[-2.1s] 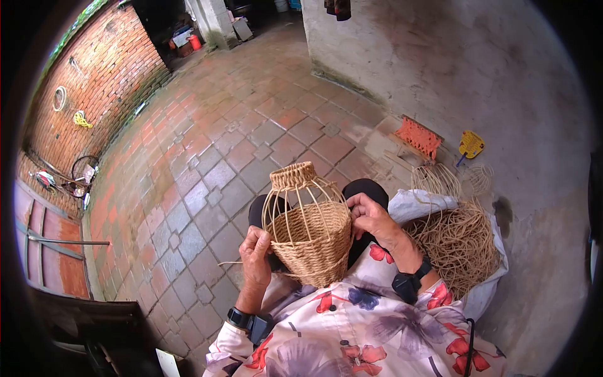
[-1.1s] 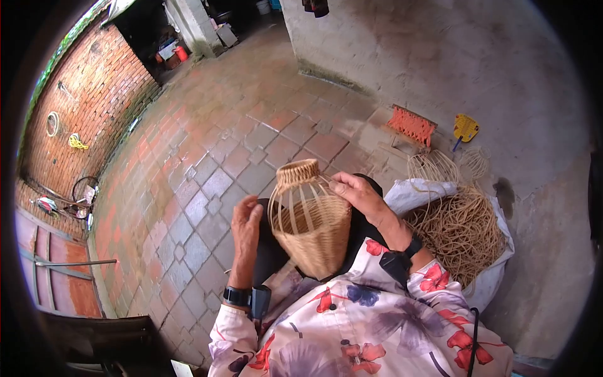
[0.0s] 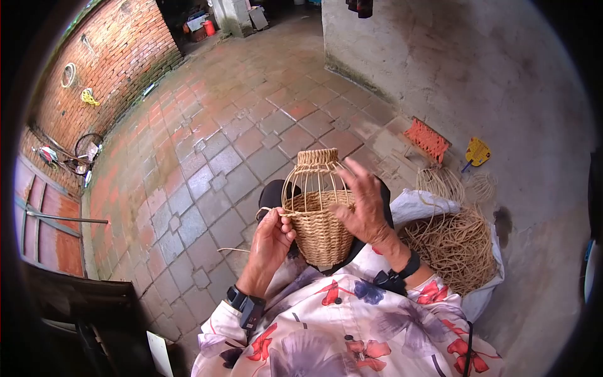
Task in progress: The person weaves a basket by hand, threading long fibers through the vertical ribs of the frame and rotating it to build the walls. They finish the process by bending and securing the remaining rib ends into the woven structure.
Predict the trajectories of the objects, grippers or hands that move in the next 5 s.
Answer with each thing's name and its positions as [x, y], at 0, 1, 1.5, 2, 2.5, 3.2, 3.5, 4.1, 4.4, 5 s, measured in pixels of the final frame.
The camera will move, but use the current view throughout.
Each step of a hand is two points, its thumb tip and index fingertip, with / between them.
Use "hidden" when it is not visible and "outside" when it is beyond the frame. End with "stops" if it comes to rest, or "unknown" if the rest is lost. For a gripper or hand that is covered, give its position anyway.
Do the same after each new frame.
long tan fiber strand: [264, 210] [269, 186] [268, 193] [267, 170] [297, 165] [277, 197] [292, 175] [288, 221] [307, 225] [278, 193]
left hand: [271, 209]/[280, 211] [300, 200]/[297, 198] [314, 195]/[314, 186] [279, 201]/[279, 205] [297, 196]/[296, 180] [271, 207]/[262, 195] [288, 198]/[287, 193] [294, 191]/[295, 192] [304, 192]/[302, 185] [268, 199]/[265, 190]
right hand: [333, 202]/[344, 166] [322, 209]/[331, 165] [322, 207]/[331, 165] [323, 198]/[338, 158] [332, 195]/[341, 156] [330, 198]/[342, 158] [318, 199]/[323, 158] [346, 196]/[356, 160] [353, 187]/[359, 166] [344, 189]/[354, 162]

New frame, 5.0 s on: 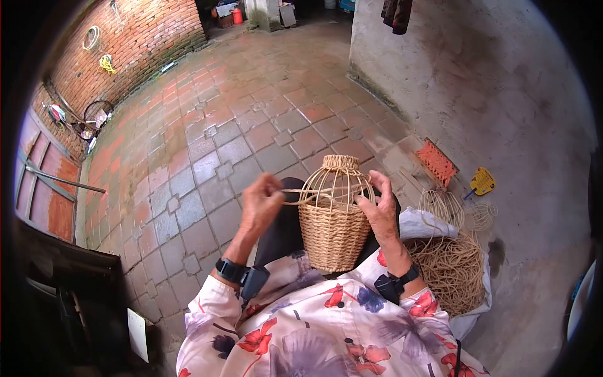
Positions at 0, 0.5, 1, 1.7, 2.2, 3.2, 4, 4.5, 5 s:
long tan fiber strand: [292, 191] [314, 189] [273, 193] [274, 200] [282, 197] [251, 230] [296, 214] [273, 203] [293, 160]
left hand: [281, 195]/[279, 186] [306, 193]/[309, 186] [242, 202]/[240, 204] [245, 211]/[241, 213] [275, 194]/[270, 185] [202, 240]/[196, 232] [300, 216]/[296, 216] [290, 207]/[299, 215] [318, 190]/[316, 180]
right hand: [359, 198]/[372, 172] [358, 199]/[371, 174] [359, 199]/[376, 172] [361, 200]/[374, 175] [359, 200]/[372, 175] [373, 202]/[377, 184] [355, 195]/[362, 176] [359, 198]/[362, 182] [356, 199]/[362, 183]

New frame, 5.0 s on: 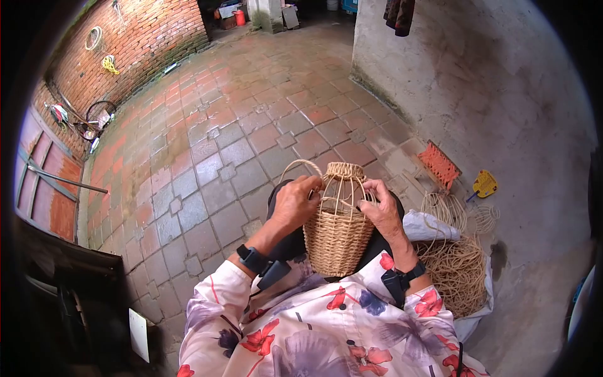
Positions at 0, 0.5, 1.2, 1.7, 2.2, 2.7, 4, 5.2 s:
long tan fiber strand: [297, 163] [303, 196] [298, 199] [320, 196] [322, 187] [272, 200] [287, 217] [336, 211]
left hand: [322, 193]/[320, 183] [299, 203]/[298, 200] [293, 207]/[292, 213] [315, 198]/[312, 200] [320, 201]/[314, 189] [243, 203]/[241, 195] [290, 220]/[293, 204] [326, 214]/[343, 201]
right hand: [359, 202]/[365, 186] [364, 200]/[371, 181] [374, 224]/[368, 216] [360, 198]/[363, 183] [366, 204]/[367, 191] [365, 204]/[367, 193] [369, 198]/[370, 187] [350, 220]/[347, 214]

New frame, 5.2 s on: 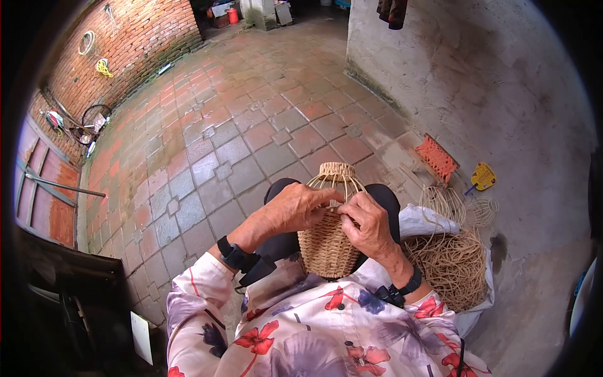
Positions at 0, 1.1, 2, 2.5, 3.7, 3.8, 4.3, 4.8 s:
long tan fiber strand: [332, 208] [304, 222] [323, 222] [292, 195] [292, 199] [290, 199] [332, 214] [343, 224]
left hand: [321, 211]/[338, 198] [300, 229]/[296, 232] [318, 202]/[322, 199] [311, 201]/[317, 208] [303, 190]/[309, 195] [302, 191]/[308, 196] [326, 210]/[331, 201] [335, 217]/[335, 211]
right hand: [346, 217]/[342, 211] [348, 216]/[348, 211] [343, 208]/[343, 209] [372, 193]/[359, 207] [343, 222]/[344, 210] [338, 216]/[342, 212] [356, 199]/[355, 194] [344, 199]/[345, 196]

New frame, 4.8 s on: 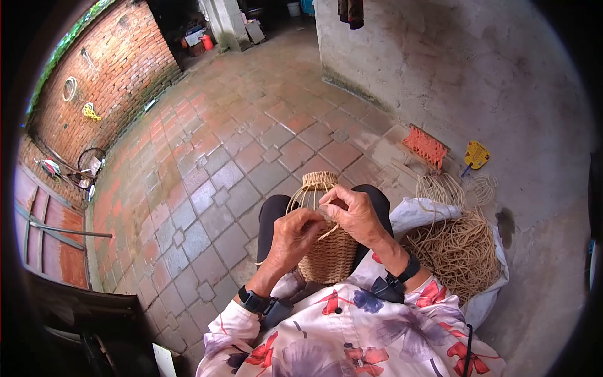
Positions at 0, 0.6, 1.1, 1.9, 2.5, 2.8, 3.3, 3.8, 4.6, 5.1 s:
long tan fiber strand: [328, 231] [312, 219] [305, 215] [333, 232] [327, 221] [324, 214] [291, 232] [291, 235] [372, 220] [364, 226]
left hand: [320, 225]/[319, 220] [315, 216]/[316, 210] [311, 214]/[312, 213] [318, 216]/[317, 215] [317, 225]/[315, 219] [315, 216]/[316, 210] [320, 213]/[324, 205] [319, 211]/[324, 205] [310, 217]/[312, 216] [307, 218]/[307, 215]
right hand: [324, 207]/[325, 204] [318, 215]/[322, 209] [323, 209]/[324, 204] [331, 220]/[330, 216] [326, 209]/[327, 205] [332, 205]/[335, 201] [324, 226]/[332, 216] [329, 225]/[334, 221] [411, 210]/[416, 207] [377, 223]/[385, 205]

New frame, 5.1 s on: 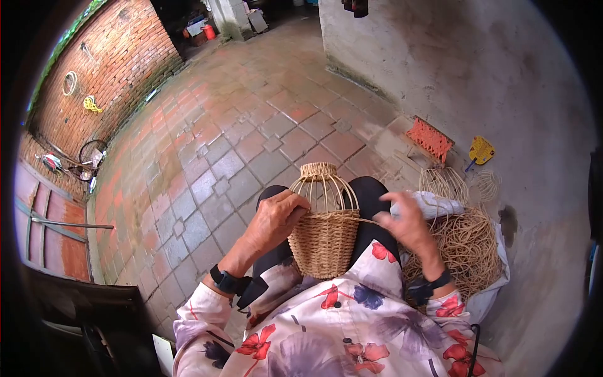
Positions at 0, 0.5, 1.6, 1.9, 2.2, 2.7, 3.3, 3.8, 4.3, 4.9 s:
long tan fiber strand: [364, 221] [345, 215] [319, 213] [321, 213] [325, 214] [345, 233] [336, 221] [332, 215] [341, 211] [375, 230]
left hand: [304, 211]/[304, 208] [291, 212]/[290, 210] [293, 218]/[290, 217] [292, 221]/[290, 220] [293, 221]/[290, 220] [306, 187]/[311, 184] [302, 220]/[291, 218] [305, 204]/[305, 217] [312, 215]/[305, 219] [306, 185]/[313, 180]
right hand: [377, 218]/[387, 199] [353, 215]/[353, 219] [325, 179]/[333, 199] [325, 186]/[336, 205] [341, 187]/[344, 207] [365, 249]/[361, 238] [348, 228]/[353, 227] [361, 201]/[355, 218] [354, 195]/[357, 209] [392, 202]/[392, 196]

